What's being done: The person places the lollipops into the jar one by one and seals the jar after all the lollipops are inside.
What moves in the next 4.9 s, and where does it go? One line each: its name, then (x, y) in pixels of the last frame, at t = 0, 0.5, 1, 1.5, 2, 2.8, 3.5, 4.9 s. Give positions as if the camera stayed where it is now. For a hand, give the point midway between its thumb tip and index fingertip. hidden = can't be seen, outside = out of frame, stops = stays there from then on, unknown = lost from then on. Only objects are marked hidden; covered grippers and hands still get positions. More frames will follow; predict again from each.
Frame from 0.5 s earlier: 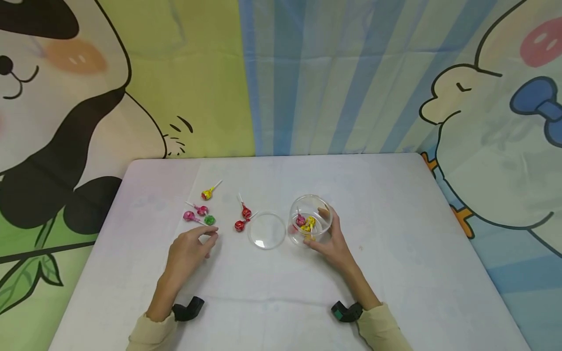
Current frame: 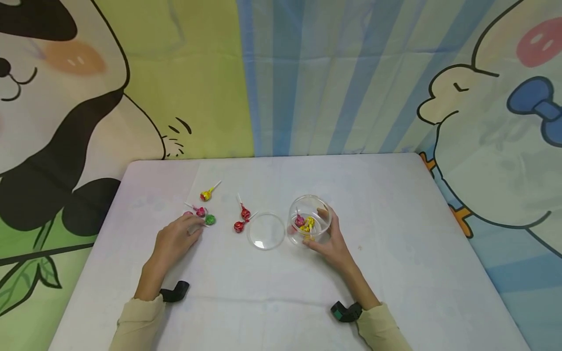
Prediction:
pink lollipop: (188, 214) (192, 220) (197, 226) (201, 232) (218, 237) (296, 216) (310, 220) (305, 215)
left hand: (199, 228) (200, 227) (197, 230) (179, 249) (193, 242) (281, 210) (304, 218) (230, 239)

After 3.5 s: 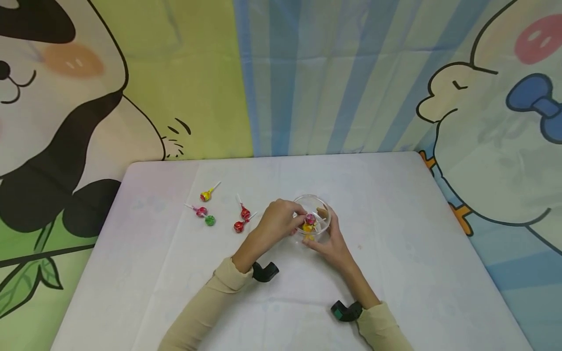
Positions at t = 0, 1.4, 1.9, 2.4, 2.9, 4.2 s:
green lollipop: (210, 220) (210, 220) (210, 220) (207, 220) (200, 222) (243, 231)
left hand: (304, 218) (230, 240) (227, 239) (201, 221) (182, 227) (224, 226)

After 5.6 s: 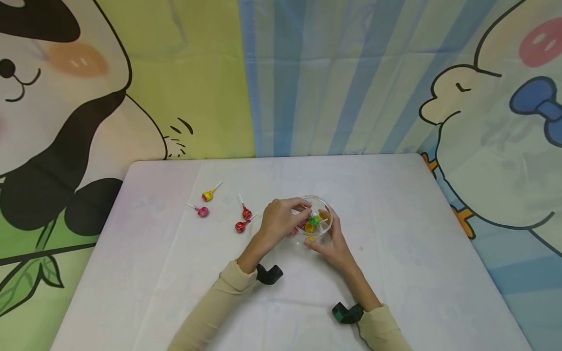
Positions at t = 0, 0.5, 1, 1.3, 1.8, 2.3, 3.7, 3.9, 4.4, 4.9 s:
pink lollipop: (203, 212) (203, 212) (203, 212) (203, 212) (203, 212) hidden (216, 205) (233, 205) (271, 197) (304, 200)
left hand: (309, 210) (307, 218) (294, 217) (259, 220) (245, 224) (222, 213) (196, 212) (213, 211) (250, 204) (278, 205)

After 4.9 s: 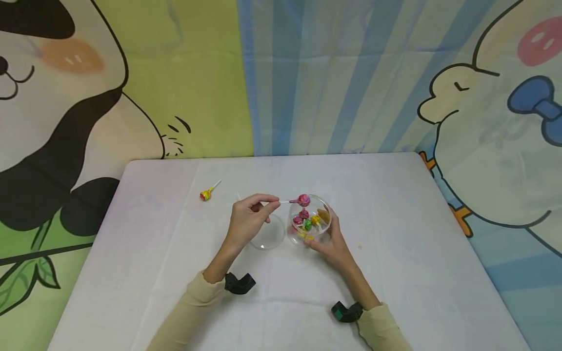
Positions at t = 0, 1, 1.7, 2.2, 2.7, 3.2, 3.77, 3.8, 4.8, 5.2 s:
pink lollipop: (303, 200) (300, 223) stops
red lollipop: (245, 213) (245, 213) (245, 213) (245, 213) (245, 213) (246, 215) (251, 215) (252, 215) (259, 211) (278, 211)
left hand: (277, 204) (299, 215) (265, 205) (243, 204) (236, 195) (231, 201) (228, 220) (228, 220) (237, 207) (257, 203)

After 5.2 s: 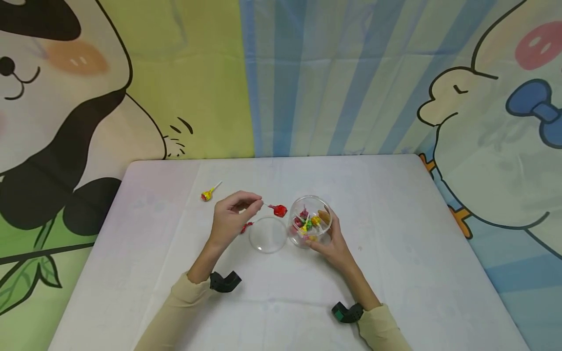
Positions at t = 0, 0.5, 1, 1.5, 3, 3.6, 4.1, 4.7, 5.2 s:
red lollipop: (279, 211) (306, 217) (309, 220) (308, 229) (318, 227) stops
yellow and red lollipop: (207, 196) (207, 196) (207, 196) (207, 196) hidden hidden (209, 197) (234, 199) (307, 215)
left hand: (258, 203) (295, 213) (300, 216) (304, 218) (219, 179) (218, 180) (195, 200) (215, 202) (292, 210)

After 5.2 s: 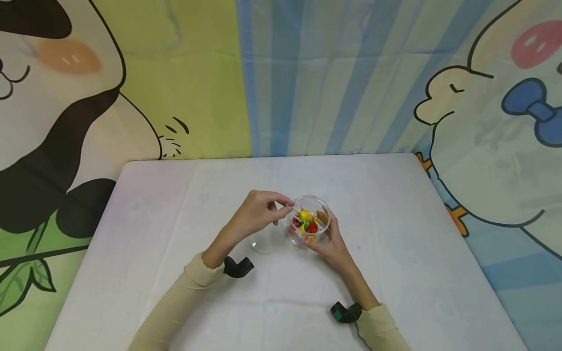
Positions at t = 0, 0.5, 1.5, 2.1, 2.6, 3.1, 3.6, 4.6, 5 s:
yellow and red lollipop: (305, 215) (311, 228) stops
red lollipop: (239, 228) (239, 228) (239, 228) (239, 228) (240, 225) (241, 221) (243, 218) (253, 208) (292, 210)
left hand: (289, 210) (308, 220) (311, 217) (243, 210) (250, 222) (248, 222) (241, 212) (234, 210) (272, 207)

